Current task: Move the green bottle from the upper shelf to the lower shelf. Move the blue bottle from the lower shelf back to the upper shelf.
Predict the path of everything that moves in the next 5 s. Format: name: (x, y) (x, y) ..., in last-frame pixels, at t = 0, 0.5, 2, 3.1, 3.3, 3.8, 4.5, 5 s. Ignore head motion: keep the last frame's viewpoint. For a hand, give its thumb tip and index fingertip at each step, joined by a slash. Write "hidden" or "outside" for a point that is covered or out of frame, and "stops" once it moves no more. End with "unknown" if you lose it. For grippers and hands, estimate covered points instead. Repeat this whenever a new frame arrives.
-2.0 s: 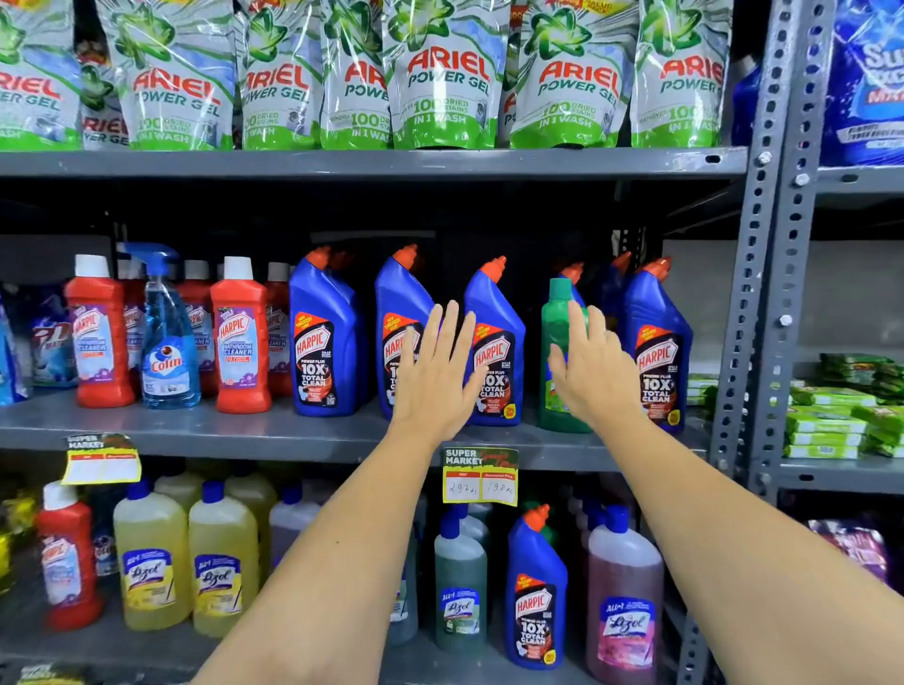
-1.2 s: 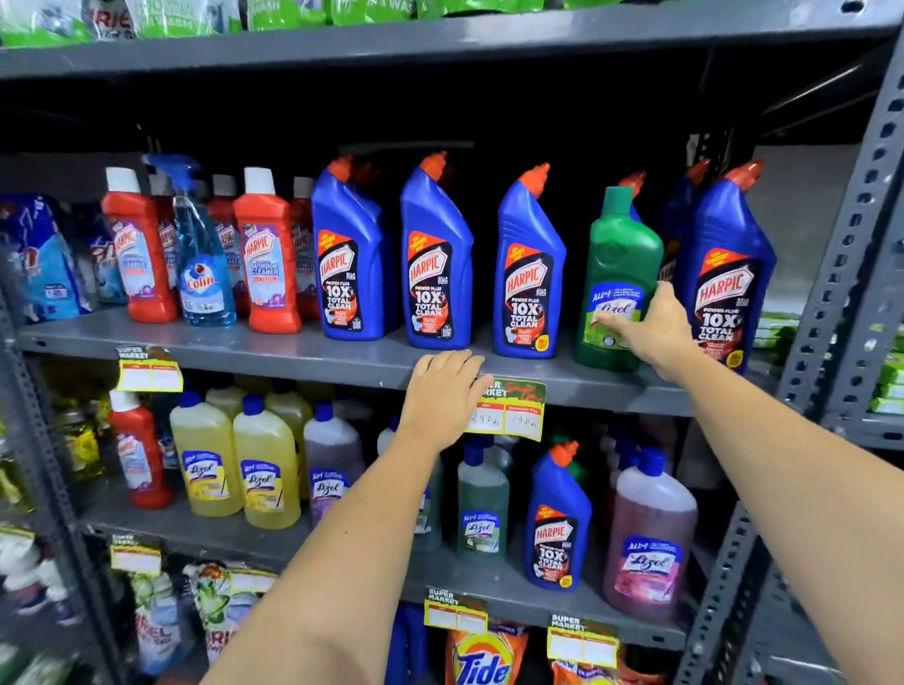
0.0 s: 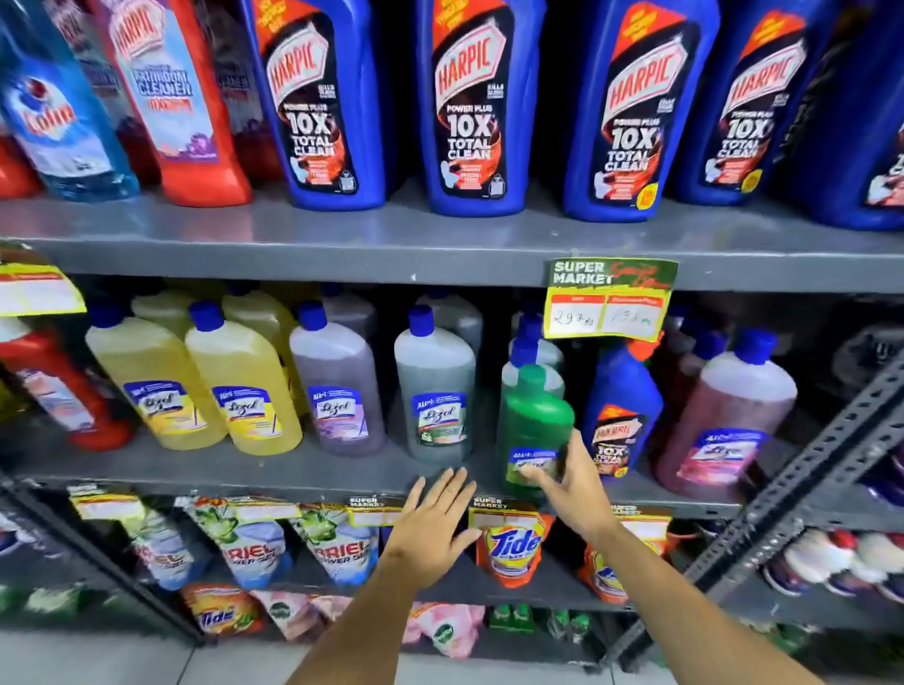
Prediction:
blue Harpic toilet cleaner bottle: (620, 410) (620, 410) outside (830, 53) (811, 50) (802, 52) (787, 83) (787, 83)
left hand: (475, 523)/(463, 504) (479, 523)/(457, 510) (563, 253)/(543, 223) (557, 252)/(545, 228) (557, 252)/(545, 228) (557, 255)/(544, 230) (560, 282)/(546, 234) (488, 511)/(486, 478)
right hand: (522, 470)/(540, 430) (526, 475)/(543, 441) (734, 366)/outside (699, 192)/(884, 85) (684, 186)/(853, 86) (683, 186)/(840, 87) (803, 204)/(903, 157) (566, 452)/(590, 412)

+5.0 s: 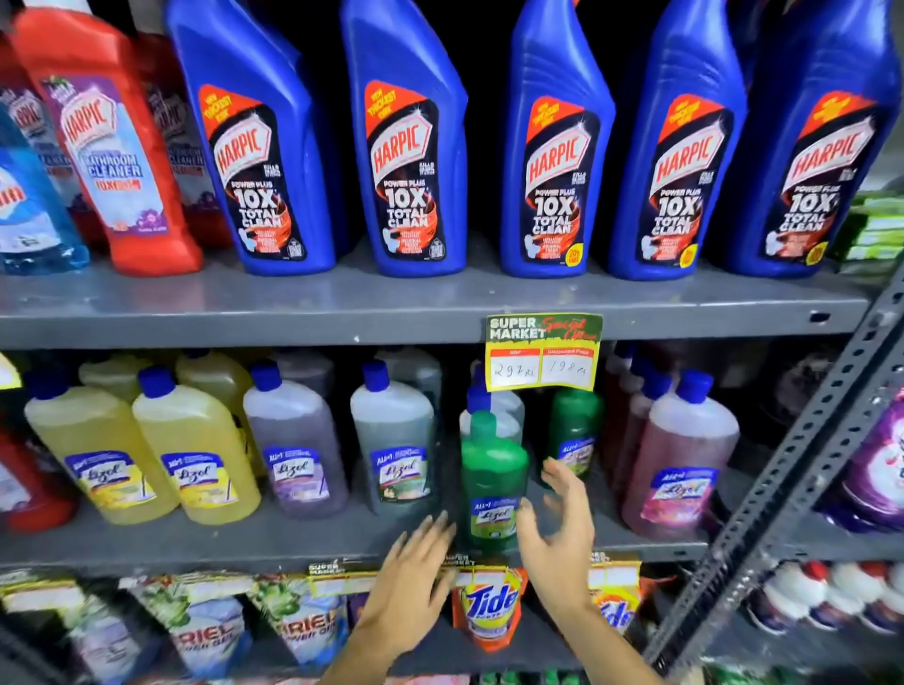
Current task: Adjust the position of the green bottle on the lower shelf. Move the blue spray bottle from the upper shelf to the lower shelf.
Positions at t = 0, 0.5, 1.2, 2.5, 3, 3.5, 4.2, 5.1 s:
green Lizol bottle: (493, 483) (493, 477) (582, 459) (584, 456) (585, 458) (595, 482) hidden hidden
blue Colin spray bottle: (20, 184) (20, 184) (20, 184) (20, 184) (20, 184) (20, 184) (20, 184) outside
left hand: (453, 570)/(452, 533) (448, 592)/(449, 550) (454, 597)/(448, 549) (457, 598)/(447, 548) (462, 577)/(445, 522) (219, 458)/(216, 428) outside outside
right hand: (524, 502)/(544, 459) (458, 515)/(509, 483) (540, 501)/(594, 477) (541, 490)/(598, 450) (543, 507)/(609, 473) (403, 416)/(405, 347) outside outside/(34, 167)

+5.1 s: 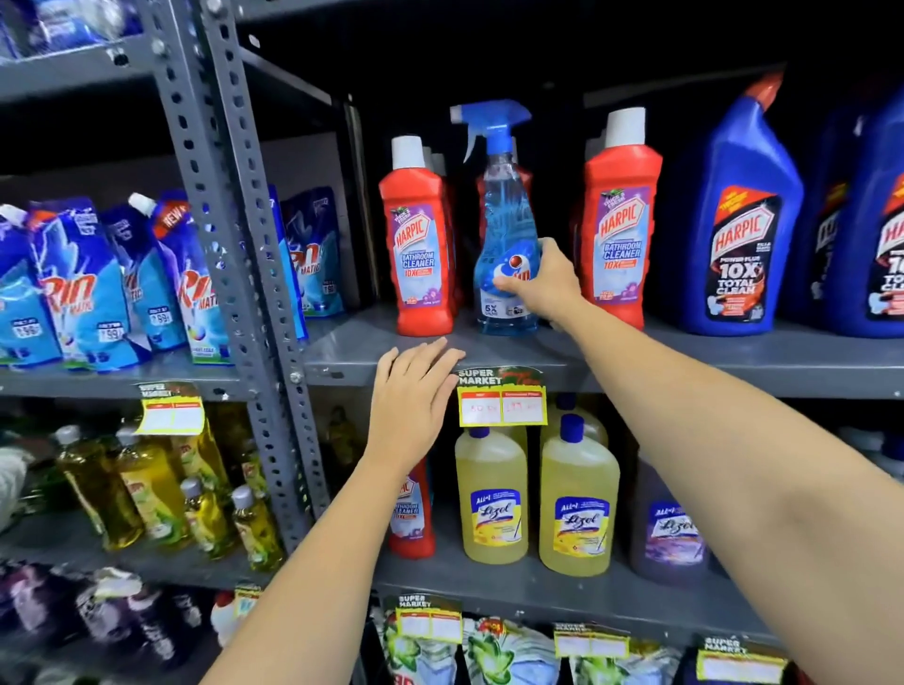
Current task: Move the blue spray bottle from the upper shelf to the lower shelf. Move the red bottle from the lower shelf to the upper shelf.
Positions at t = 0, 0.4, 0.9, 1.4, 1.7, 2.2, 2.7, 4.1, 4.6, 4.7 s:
blue Colin spray bottle: (506, 237) (539, 205) (575, 491) (533, 517) (520, 518) (516, 515) (505, 513) stops
red Harpic bathroom cleaner bottle: (411, 506) (411, 506) (411, 506) (411, 506) (411, 506) (411, 506) (411, 506) (462, 289) (508, 238) (513, 239)
left hand: (448, 372)/(454, 352) (448, 374)/(454, 351) (453, 561)/(457, 531) (480, 624)/(472, 574) (481, 637)/(462, 607) (486, 636)/(471, 576) (438, 609)/(428, 592) (414, 520)/(423, 478) (424, 372)/(426, 349) (424, 369)/(427, 349)
right hand: (495, 283)/(525, 256) (513, 276)/(549, 240) (553, 563)/(569, 514) (521, 564)/(544, 528) (515, 561)/(533, 524) (517, 576)/(537, 537) (523, 536)/(521, 533) (429, 327)/(451, 289) (499, 247)/(508, 222) (498, 249)/(513, 228)

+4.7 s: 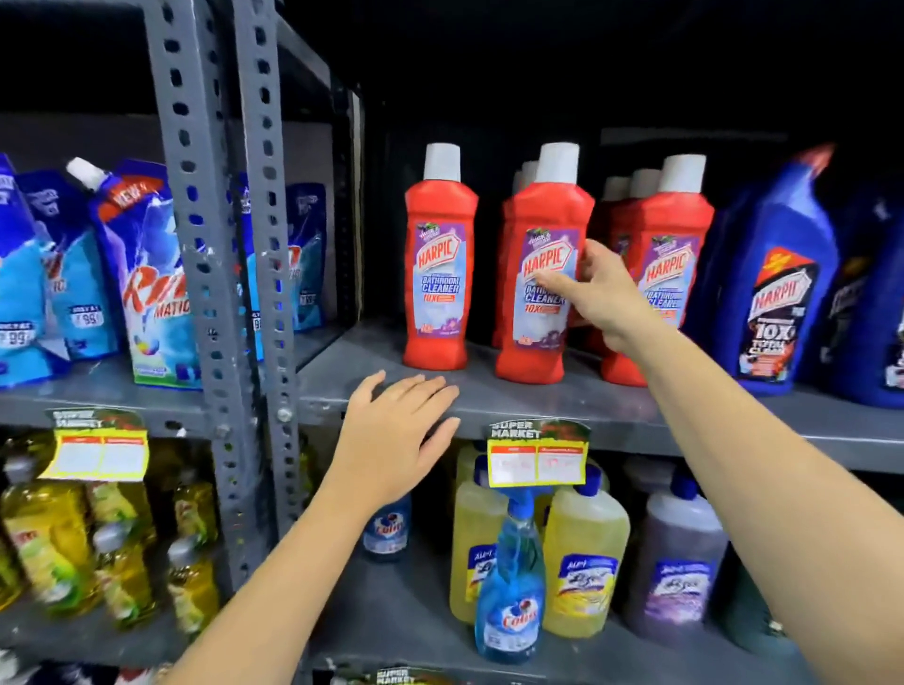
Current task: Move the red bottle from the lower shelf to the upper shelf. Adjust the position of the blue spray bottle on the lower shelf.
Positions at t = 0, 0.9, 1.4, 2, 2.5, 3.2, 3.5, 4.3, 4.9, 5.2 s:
blue Colin spray bottle: (513, 579) (513, 579) (513, 579) (513, 579) (513, 579) (508, 576) (465, 561) (389, 537) (383, 528) (381, 529)
left hand: (448, 414)/(447, 388) (449, 412)/(447, 388) (450, 413)/(447, 388) (451, 413)/(448, 390) (395, 611)/(380, 559) outside/(385, 653) outside/(384, 653) outside/(381, 649) stops
right hand: (535, 282)/(549, 260) (518, 360)/(536, 317) (526, 361)/(536, 317) (520, 361)/(541, 327) (561, 545)/(567, 537) (495, 621)/(516, 575) (448, 614)/(479, 569) (376, 587)/(406, 551) (377, 586)/(398, 538) (374, 585)/(395, 533)

